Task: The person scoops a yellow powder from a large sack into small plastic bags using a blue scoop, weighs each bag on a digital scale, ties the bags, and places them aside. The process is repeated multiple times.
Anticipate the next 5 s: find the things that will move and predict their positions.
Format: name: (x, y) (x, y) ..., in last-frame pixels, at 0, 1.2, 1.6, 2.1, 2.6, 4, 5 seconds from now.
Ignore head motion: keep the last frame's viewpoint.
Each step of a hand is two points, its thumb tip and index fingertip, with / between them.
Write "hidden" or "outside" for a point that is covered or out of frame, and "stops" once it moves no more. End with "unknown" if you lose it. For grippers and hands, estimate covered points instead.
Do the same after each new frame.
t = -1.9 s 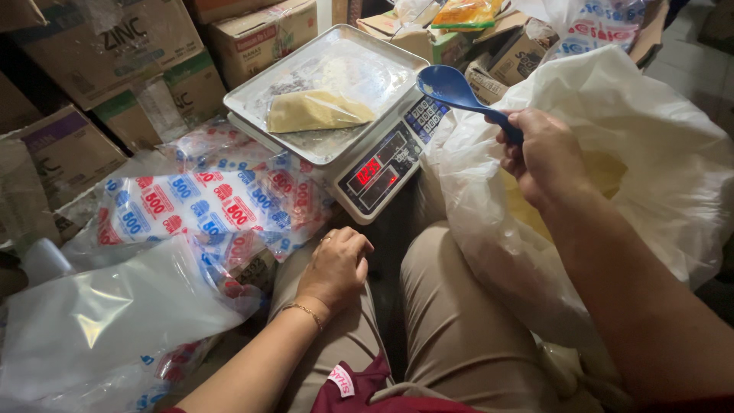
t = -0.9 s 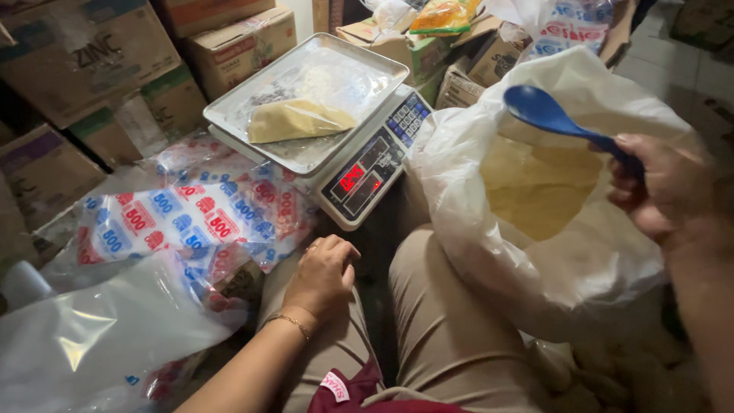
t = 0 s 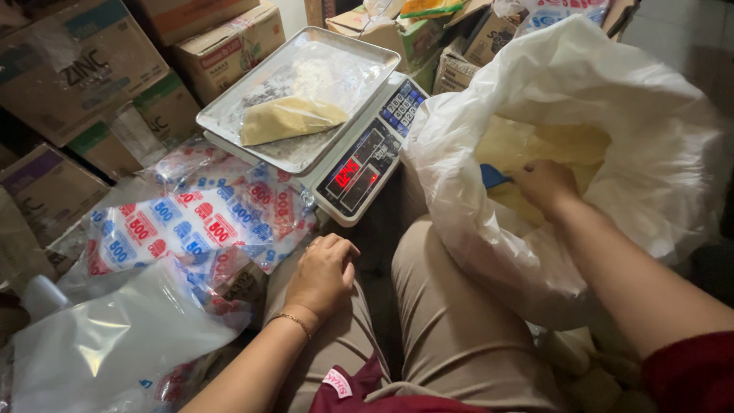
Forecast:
blue plastic scoop: (495, 177) (523, 157) (544, 149) (491, 74) (374, 98) (425, 86) (421, 90)
right hand: (514, 176)/(520, 179) (561, 180)/(548, 174) (594, 168)/(582, 174) (558, 88)/(542, 88) (417, 96)/(407, 99) (464, 105)/(456, 105) (462, 109)/(452, 110)

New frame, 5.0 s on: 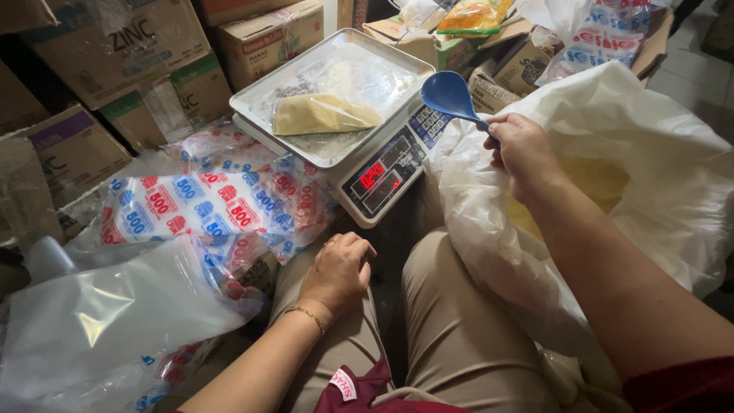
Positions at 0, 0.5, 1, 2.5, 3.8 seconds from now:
blue plastic scoop: (459, 103) (457, 100) (592, 138) hidden (527, 218)
right hand: (494, 127)/(484, 127) (502, 124)/(493, 123) (659, 166)/(636, 164) (510, 208)/(504, 206) (513, 103)/(502, 102)

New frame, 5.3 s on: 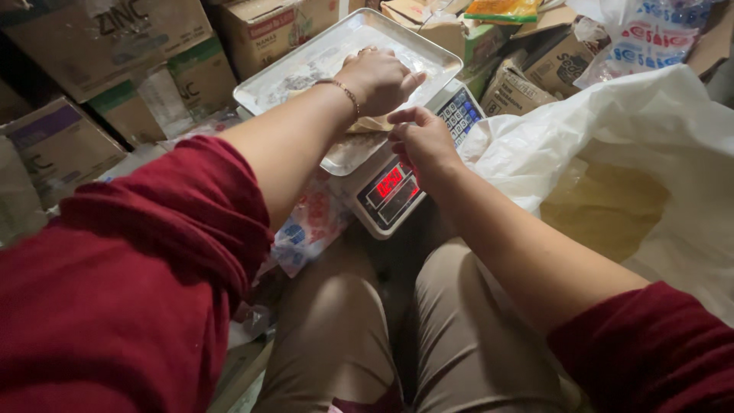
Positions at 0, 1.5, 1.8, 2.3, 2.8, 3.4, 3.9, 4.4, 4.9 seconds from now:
small clear bag of yellow powder: (367, 122) (346, 92) (352, 88) (354, 93) (353, 94) (431, 141) (559, 286) (644, 343) (615, 356)
left hand: (419, 77)/(403, 91) (324, 24)/(341, 29) (327, 23)/(328, 27) (336, 36)/(333, 32) (346, 26)/(330, 20) (416, 57)/(396, 5) (542, 175)/(534, 175) (635, 243)/(615, 231) (615, 226)/(594, 214)
right hand: (393, 129)/(390, 120) (383, 16)/(381, 20) (393, 12)/(395, 12) (396, 18)/(396, 17) (388, 30)/(385, 33) (477, 55)/(470, 54) (624, 203)/(599, 195) (733, 273)/(696, 262) (722, 286)/(684, 276)

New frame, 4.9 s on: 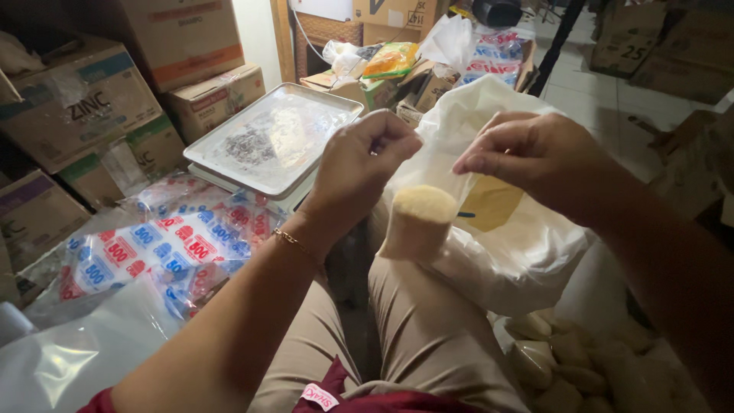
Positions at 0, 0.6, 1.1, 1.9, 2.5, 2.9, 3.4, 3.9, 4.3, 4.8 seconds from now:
small clear bag of yellow powder: (420, 215) (419, 240) (394, 226) (399, 224) (400, 225) (395, 234) (397, 232) (399, 236) (397, 237) (397, 250)
left hand: (413, 150)/(408, 150) (415, 182)/(408, 179) (386, 174)/(381, 176) (403, 245)/(403, 197) (412, 258)/(413, 214) (422, 238)/(425, 207) (430, 224)/(429, 214) (431, 222)/(427, 213) (435, 222)/(427, 212) (429, 221)/(427, 203)
right hand: (475, 168)/(465, 174) (466, 203)/(462, 202) (440, 187)/(436, 191) (436, 197)/(437, 197) (429, 224)/(419, 179) (390, 200)/(372, 175) (410, 175)/(401, 165) (417, 193)/(423, 170) (418, 175)/(420, 169) (383, 207)/(380, 193)

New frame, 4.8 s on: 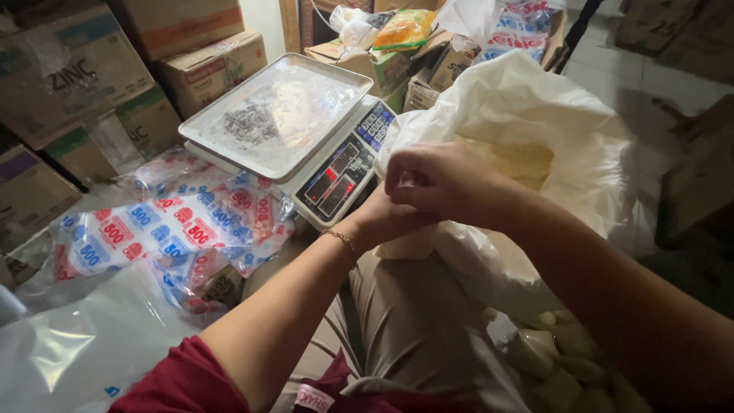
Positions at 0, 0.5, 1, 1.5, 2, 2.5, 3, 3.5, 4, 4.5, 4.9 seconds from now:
small clear bag of yellow powder: (407, 242) (415, 237) (404, 244) (380, 242) hidden hidden hidden (422, 225) (416, 239) (427, 244) (436, 251)
left hand: (443, 212)/(441, 192) (432, 199)/(426, 204) (407, 170)/(414, 191) (401, 173)/(414, 176) (377, 165)/(386, 173) (387, 166)/(396, 161) (403, 185)/(413, 188) (403, 152)/(412, 165) (423, 164)/(432, 180) (453, 219)/(438, 177) (468, 233)/(461, 225)
right hand: (395, 196)/(392, 181) (435, 166)/(439, 171) (405, 208)/(399, 192) (381, 203)/(372, 189) (364, 182)/(366, 176) (373, 155)/(358, 165) (348, 185)/(356, 188) (378, 166)/(372, 164) (413, 190)/(410, 203) (432, 187)/(422, 203) (433, 165)/(435, 190)

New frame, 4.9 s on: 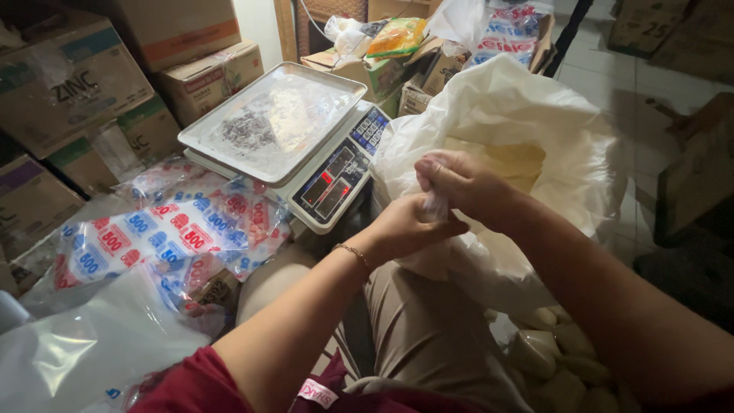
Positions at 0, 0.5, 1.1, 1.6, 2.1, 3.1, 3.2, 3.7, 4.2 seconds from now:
small clear bag of yellow powder: (429, 249) (435, 253) (437, 255) (432, 255) (433, 258) (433, 260) (434, 261) (420, 247) (380, 210)
left hand: (459, 231)/(453, 223) (461, 219)/(461, 224) (465, 222)/(456, 229) (463, 221)/(454, 228) (462, 220)/(454, 229) (444, 215)/(448, 226) (444, 213)/(447, 227) (438, 219)/(434, 222) (387, 191)/(378, 192)
right hand: (423, 165)/(426, 189) (442, 153)/(440, 152) (446, 188)/(444, 191) (452, 192)/(446, 190) (444, 163)/(450, 168) (458, 221)/(447, 196) (458, 222)/(454, 207) (466, 211)/(470, 213) (416, 185)/(421, 203)

